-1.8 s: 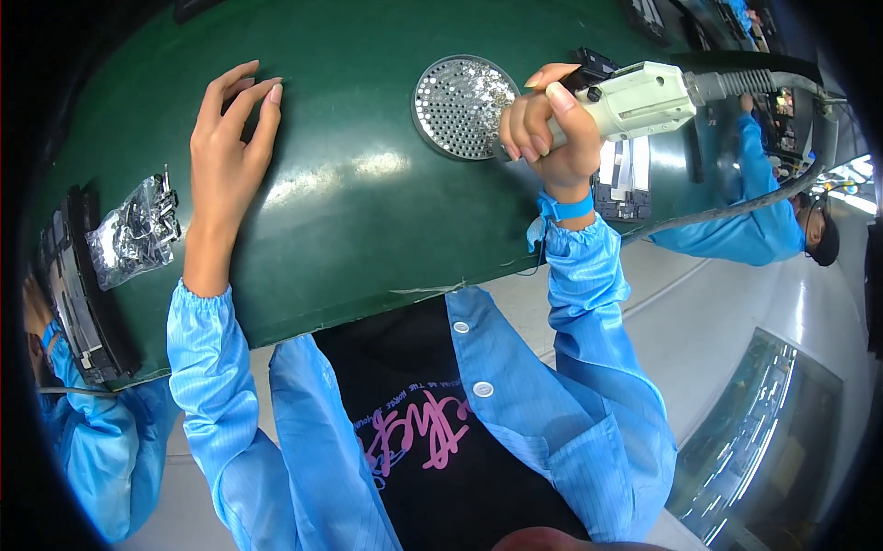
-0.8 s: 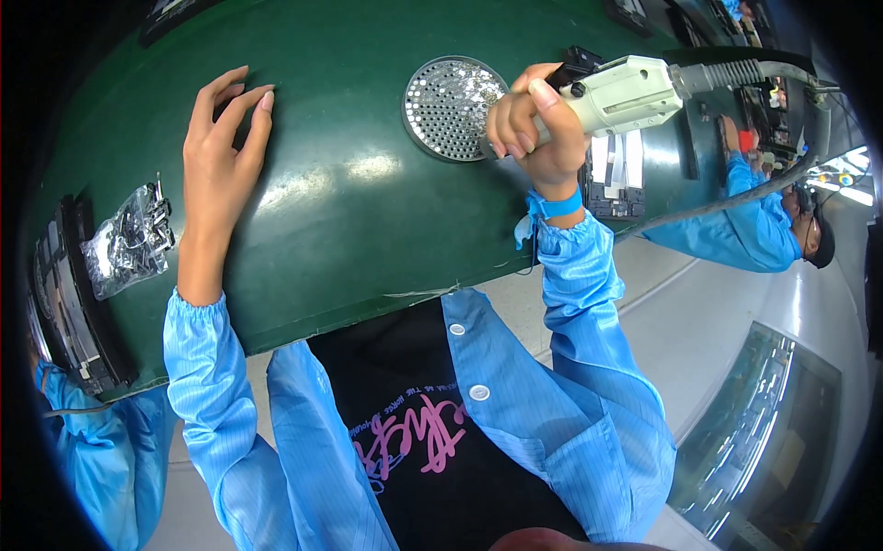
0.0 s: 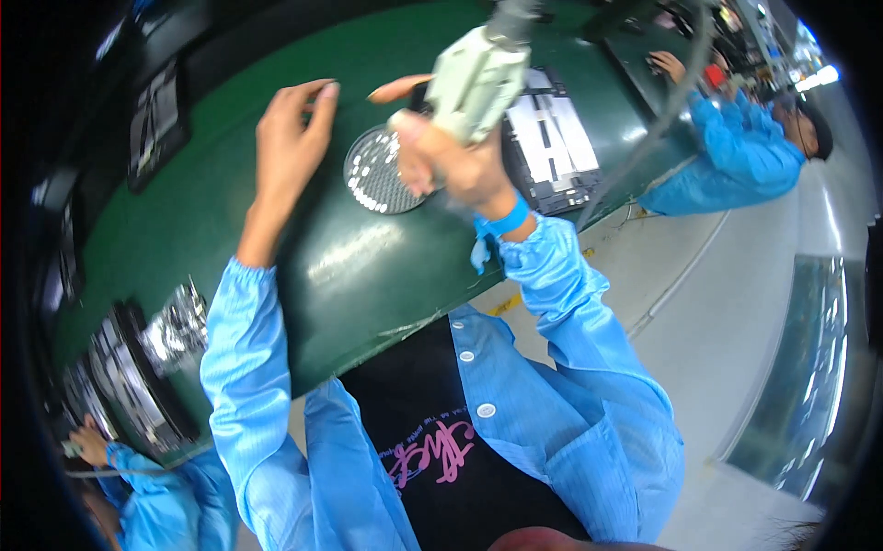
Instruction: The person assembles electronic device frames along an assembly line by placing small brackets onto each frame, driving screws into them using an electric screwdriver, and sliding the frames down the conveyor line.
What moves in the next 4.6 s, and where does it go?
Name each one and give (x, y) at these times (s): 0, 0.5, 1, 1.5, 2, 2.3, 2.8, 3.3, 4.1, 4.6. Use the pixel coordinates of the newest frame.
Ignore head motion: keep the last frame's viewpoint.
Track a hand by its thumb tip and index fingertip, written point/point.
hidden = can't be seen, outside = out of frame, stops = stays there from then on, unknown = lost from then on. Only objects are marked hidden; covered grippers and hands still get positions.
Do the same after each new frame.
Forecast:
pale green corded electric screwdriver: (472, 91) (481, 103) (547, 136) (486, 77) (433, 63) (426, 66) (429, 73) (421, 71) (422, 75) (363, 74)
black and silver tablet frame: (549, 138) (544, 141) (389, 0) (301, 273) (326, 283) stops
small thin black bracket: hidden hidden hidden hidden hidden hidden (210, 332) (170, 323) (242, 224) (246, 230)
left hand: (336, 91)/(330, 83) (500, 96)/(476, 86) outside (234, 220)/(211, 201) (237, 249)/(210, 248) (216, 321)/(205, 327) (222, 330)/(212, 331) (166, 334)/(167, 325) (236, 233)/(235, 224) (238, 235)/(246, 227)
right hand: (395, 127)/(386, 106) (438, 135)/(425, 112) (464, 164)/(450, 142) (418, 80)/(398, 75) (368, 72)/(356, 67) (361, 75)/(346, 70) (363, 90)/(348, 83) (356, 94)/(345, 86) (356, 99)/(344, 87) (308, 98)/(299, 94)

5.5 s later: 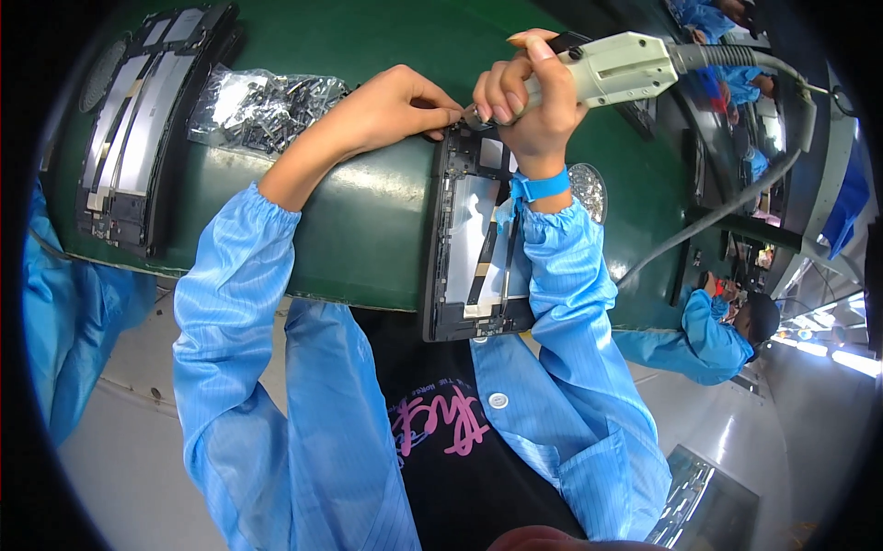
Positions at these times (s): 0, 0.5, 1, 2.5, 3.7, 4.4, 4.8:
pale green corded electric screwdriver: (603, 74) (597, 75) (593, 72) (577, 74) (532, 57) (535, 45) (677, 112)
black and silver tablet frame: (483, 234) (483, 234) (483, 234) (483, 234) (483, 234) (464, 227) (449, 42)
left hand: (457, 117)/(460, 116) (456, 119)/(461, 116) (460, 119)/(459, 119) (450, 117)/(453, 120) (441, 116)/(442, 118) (468, 339)/(474, 276) (447, 126)/(436, 56)
right hand: (542, 47)/(511, 40) (547, 49)/(510, 41) (534, 47)/(498, 41) (643, 139)/(503, 64) (470, 41)/(468, 46) (471, 35)/(470, 47) (641, 86)/(645, 70)

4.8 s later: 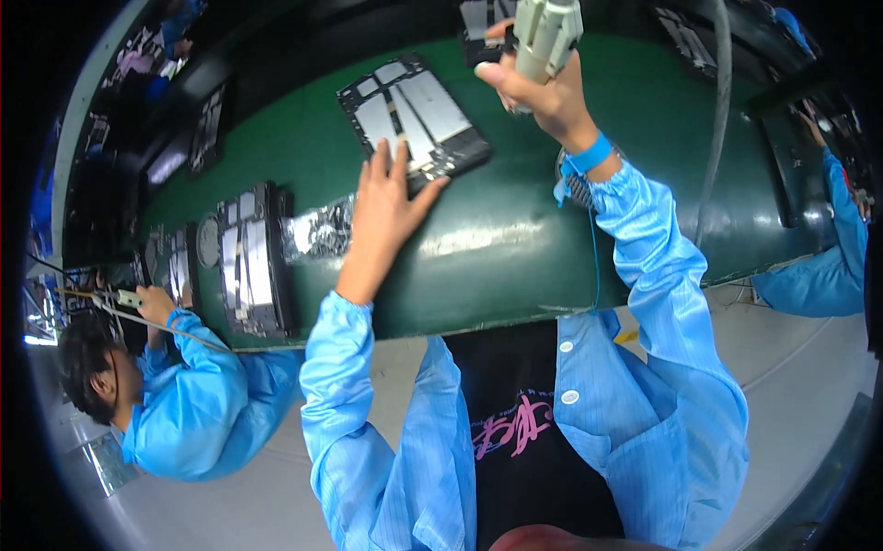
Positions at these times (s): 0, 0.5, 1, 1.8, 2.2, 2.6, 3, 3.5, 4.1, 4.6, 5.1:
pale green corded electric screwdriver: (542, 44) (671, 71) (639, 99) (657, 93) (653, 105) (659, 117) (668, 127) (668, 129) (665, 131) (672, 132) (642, 112)
black and silver tablet frame: (411, 121) (374, 50) (239, 102) stops
black and silver tablet frame: (486, 25) (486, 25) (479, 32) (482, 224) (489, 237) stops
small thin black bracket: hidden hidden hidden hidden hidden (303, 183) (365, 147) (381, 145) (408, 140) (422, 145) (445, 167)
left hand: (444, 182)/(402, 142) (378, 88)/(358, 64) (470, 46)/(423, 48) (459, 242)/(437, 233) (372, 208)/(350, 218) (312, 195)/(306, 187) (364, 154)/(354, 145) (373, 161)/(369, 144) (401, 149)/(399, 142) (415, 150)/(414, 145) (436, 173)/(442, 168)
right hand: (481, 64)/(488, 43) (635, 61)/(628, 60) (595, 95)/(592, 88) (608, 86)/(603, 81) (604, 108)/(594, 108) (612, 120)/(600, 120) (625, 124)/(611, 124) (625, 125)/(613, 125) (623, 121)/(607, 112) (629, 126)/(613, 114) (593, 109)/(580, 104)

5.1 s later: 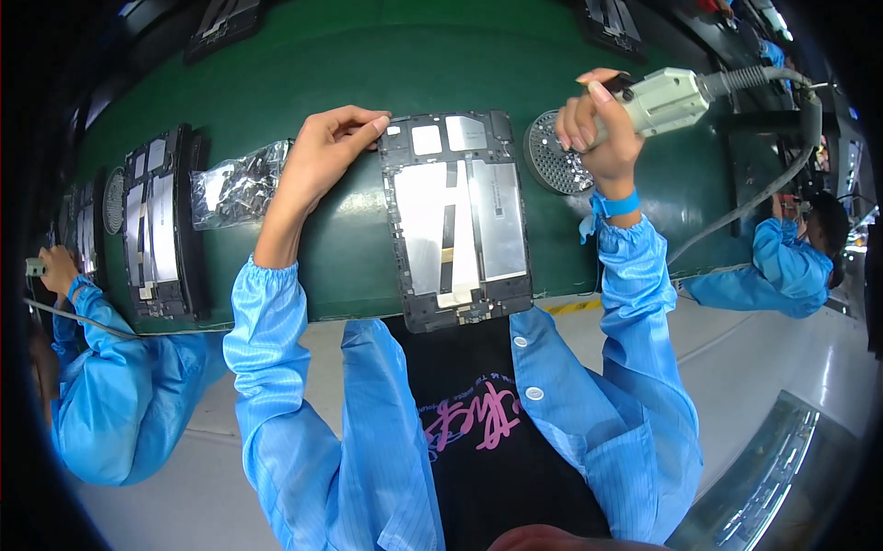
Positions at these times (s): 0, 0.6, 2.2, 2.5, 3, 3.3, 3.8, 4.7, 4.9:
pale green corded electric screwdriver: (651, 107) (441, 9) (421, 27) (410, 40) outside (674, 47) (657, 106) (649, 106) (644, 101)
black and silver tablet frame: (457, 220) (457, 220) (457, 220) (457, 220) (422, 131) outside outside stops
black and silver tablet frame: (610, 21) (610, 21) (610, 21) (610, 21) (610, 21) (610, 21) (610, 21) outside outside
left hand: (386, 123)/(391, 119) (386, 125)/(395, 119) (387, 122)/(392, 116) (400, 210)/(382, 176) (453, 225)/(420, 159) (398, 50)/(372, 6) outside outside outside
right hand: (599, 88)/(584, 79) (369, 33)/(356, 48) (346, 46)/(360, 63) (343, 55)/(360, 73) outside (622, 28)/(616, 19) (619, 87)/(612, 76) (605, 95)/(607, 83) (598, 92)/(598, 78)

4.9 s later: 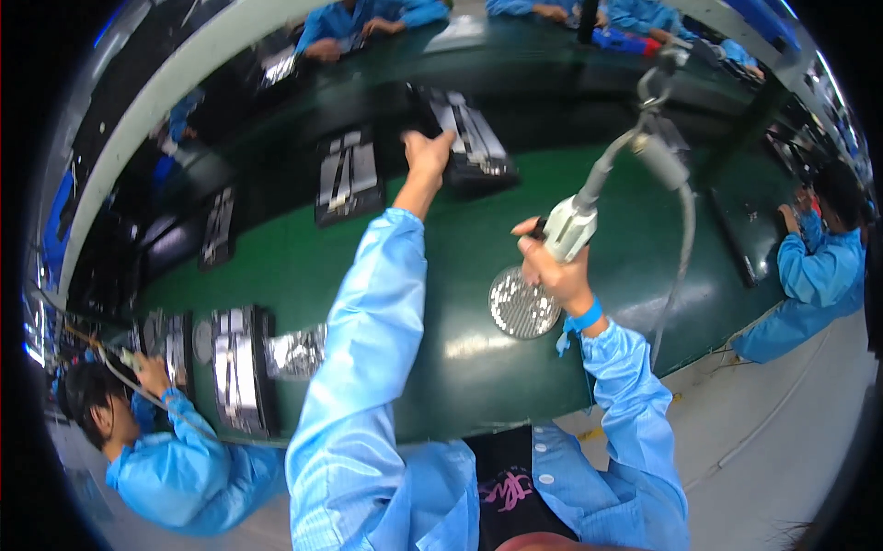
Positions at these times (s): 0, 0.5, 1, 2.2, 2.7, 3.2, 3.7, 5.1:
pale green corded electric screwdriver: (567, 231) (595, 226) (587, 258) (597, 265) (592, 261) (596, 275) (599, 276) (378, 230)
black and silver tablet frame: (464, 134) (423, 335) (445, 353) stops
small thin black bracket: hidden hidden hidden (296, 305) (300, 302) (378, 273) (392, 275) (398, 288)
left hand: (453, 135)/(420, 134) (406, 359)/(372, 325) (345, 321)/(334, 319) (296, 311)/(295, 301) (298, 312)/(295, 302) (368, 282)/(369, 277) (385, 282)/(385, 274) (391, 292)/(399, 289)
right hand: (526, 243)/(522, 231) (551, 230)/(543, 220) (539, 273)/(530, 264) (556, 272)/(543, 265) (551, 269)/(539, 264) (556, 274)/(543, 263) (556, 279)/(544, 266) (355, 246)/(350, 252)

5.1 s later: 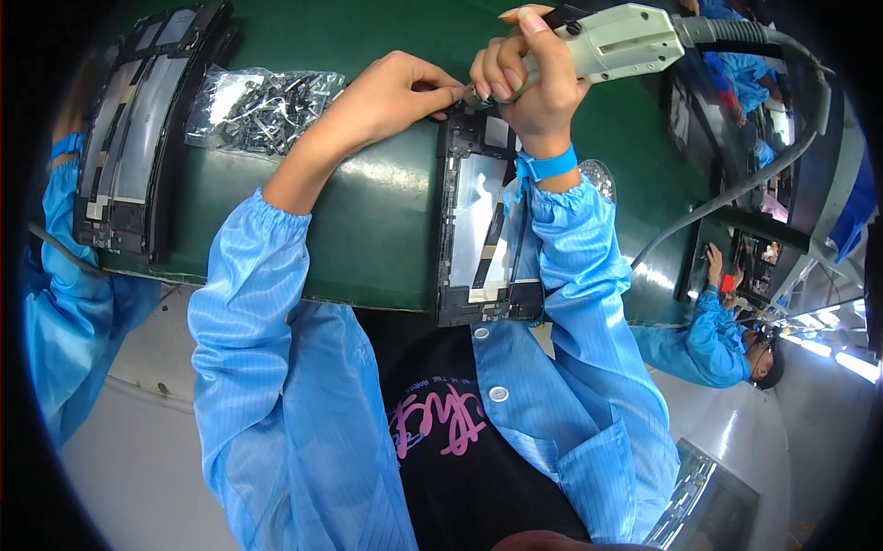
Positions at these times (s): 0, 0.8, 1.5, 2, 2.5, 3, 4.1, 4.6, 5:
pale green corded electric screwdriver: (607, 48) (598, 42) (589, 41) (710, 117) (722, 218) (692, 248) (685, 243) stops
black and silver tablet frame: (490, 218) (490, 218) (490, 218) (511, 90) outside (549, 13) stops
left hand: (458, 96)/(458, 96) (460, 98)/(459, 95) (467, 196)/(454, 139) (477, 178)/(484, 106) outside (492, 104)/(493, 91) (490, 108)/(483, 96) (489, 112)/(482, 99) (485, 100)/(481, 88)
right hand: (533, 22)/(509, 20) (517, 23)/(512, 35) (508, 13)/(507, 41) (664, 71)/(659, 64) (704, 185)/(699, 167) (666, 221)/(658, 209) (657, 219)/(651, 207) (655, 218)/(646, 205) (659, 215)/(648, 188)

